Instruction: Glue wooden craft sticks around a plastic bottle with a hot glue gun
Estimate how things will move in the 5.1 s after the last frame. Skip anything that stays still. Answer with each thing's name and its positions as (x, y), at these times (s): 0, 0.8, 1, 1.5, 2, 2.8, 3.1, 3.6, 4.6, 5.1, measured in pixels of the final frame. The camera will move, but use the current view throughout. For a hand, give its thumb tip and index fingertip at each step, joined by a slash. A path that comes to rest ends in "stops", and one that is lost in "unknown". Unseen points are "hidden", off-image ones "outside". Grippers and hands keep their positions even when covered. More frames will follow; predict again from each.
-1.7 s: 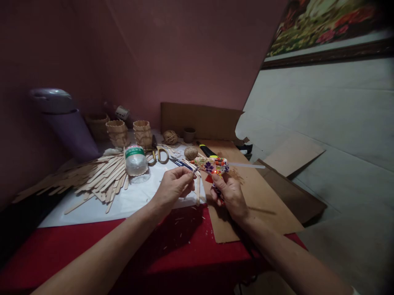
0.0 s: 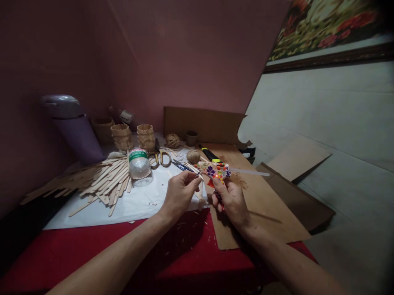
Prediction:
floral hot glue gun: (218, 172) (218, 171) (219, 171) (217, 171) (218, 172) (218, 175) (217, 174) (212, 171) (214, 171) (231, 164)
left hand: (202, 177)/(200, 182) (200, 176)/(199, 180) (204, 174)/(200, 180) (204, 176)/(200, 179) (204, 177)/(201, 181) (201, 179)/(199, 186) (201, 182)/(199, 186) (202, 174)/(197, 183) (203, 177)/(197, 184) (208, 191)/(206, 195)
right hand: (213, 178)/(211, 188) (215, 176)/(213, 188) (215, 176)/(212, 187) (217, 175)/(213, 186) (218, 179)/(215, 185) (220, 184)/(217, 190) (221, 183)/(218, 192) (217, 180)/(215, 188) (217, 177)/(214, 190) (231, 170)/(227, 178)

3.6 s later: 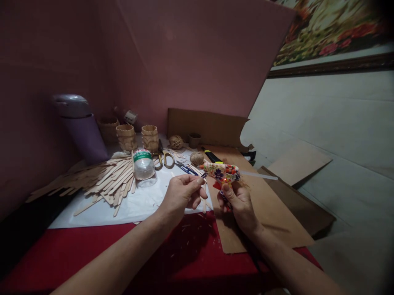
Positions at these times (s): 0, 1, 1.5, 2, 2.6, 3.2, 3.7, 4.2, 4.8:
floral hot glue gun: (226, 174) (226, 174) (244, 167) (246, 178) (236, 188) (238, 192) stops
black and yellow utility knife: (213, 157) (213, 157) (213, 157) (213, 157) (213, 157) (213, 159) (225, 152) (220, 155) (212, 160)
left hand: (208, 177)/(203, 186) (210, 179)/(204, 186) (214, 194)/(211, 198) (202, 183)/(202, 188) (201, 179)/(200, 189) (204, 184)/(200, 192) (200, 181)/(200, 189) (211, 183)/(204, 182) (207, 177)/(199, 181)
right hand: (223, 183)/(220, 190) (224, 180)/(219, 192) (237, 173)/(232, 181) (244, 182)/(240, 174) (242, 184)/(239, 178) (215, 165)/(217, 163) (224, 149)/(225, 154) unknown

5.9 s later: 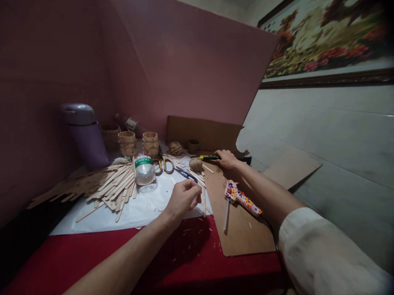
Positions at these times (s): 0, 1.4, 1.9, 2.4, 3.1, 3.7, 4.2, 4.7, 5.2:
floral hot glue gun: (235, 193) (235, 193) (235, 193) (235, 192) (246, 179) (199, 182) (204, 182) (197, 192) (197, 193)
cut plastic bottle with green label and craft sticks: (145, 170) (145, 170) (147, 166) (148, 162) (161, 166) (170, 174) stops
left hand: (202, 188)/(199, 194) (184, 228)/(185, 227) unknown
right hand: (217, 160)/(214, 155) (198, 189)/(197, 195) (222, 167)/(219, 174) (239, 196)/(239, 185) (242, 196)/(243, 198) (191, 201)/(200, 208) (204, 194)/(208, 214) (198, 204)/(208, 218) (196, 204)/(207, 221)

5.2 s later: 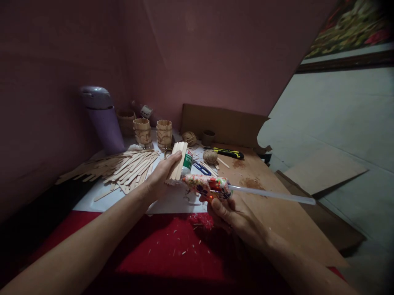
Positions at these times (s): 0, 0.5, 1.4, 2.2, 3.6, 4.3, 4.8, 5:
floral hot glue gun: (211, 187) (210, 187) (211, 186) (213, 182) (216, 178) (219, 175) (221, 174) (221, 173)
cut plastic bottle with green label and craft sticks: (180, 165) (181, 165) (181, 165) (183, 167) (185, 168) (186, 169) stops
left hand: (183, 153)/(190, 160) (183, 153)/(190, 161) (184, 154)/(191, 162) (185, 155)/(193, 165) (190, 156)/(195, 168) (189, 155)/(195, 167) stops
right hand: (210, 200)/(220, 218) (208, 200)/(221, 221) (211, 199)/(222, 220) (211, 195)/(222, 217) (215, 188)/(223, 211) (216, 186)/(221, 209) (218, 183)/(216, 203) (219, 182)/(216, 202)

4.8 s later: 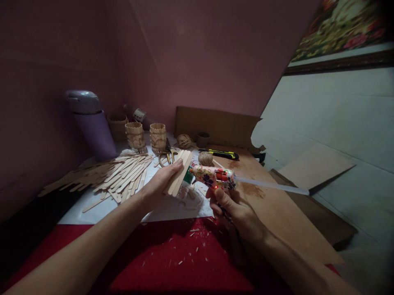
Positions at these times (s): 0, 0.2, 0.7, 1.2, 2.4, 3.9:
right hand: (214, 187)/(212, 207) (215, 187)/(212, 206) (215, 184)/(212, 203) (217, 183)/(213, 201) (219, 180)/(210, 194) (218, 181)/(219, 206)

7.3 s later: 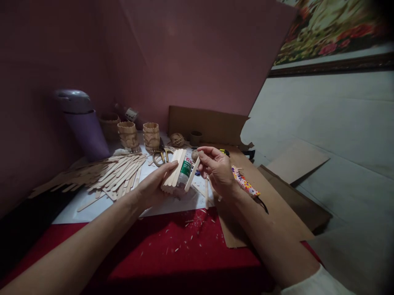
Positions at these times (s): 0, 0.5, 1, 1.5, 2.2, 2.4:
cut plastic bottle with green label and craft sticks: (179, 173) (182, 174) (182, 175) (184, 177) (174, 166) (172, 165)
wooden craft stick: (193, 173) (189, 177) (189, 178) (190, 178) (179, 165) (177, 163)
left hand: (178, 164)/(188, 167) (184, 165)/(189, 172) (187, 167)/(190, 174) (194, 176)/(192, 169) (182, 164)/(180, 161) (181, 162)/(179, 159)
right hand: (197, 153)/(198, 150) (195, 155)/(198, 154) (194, 156)/(197, 155) (192, 158)/(195, 157) (190, 163)/(185, 166) (186, 168)/(180, 169)

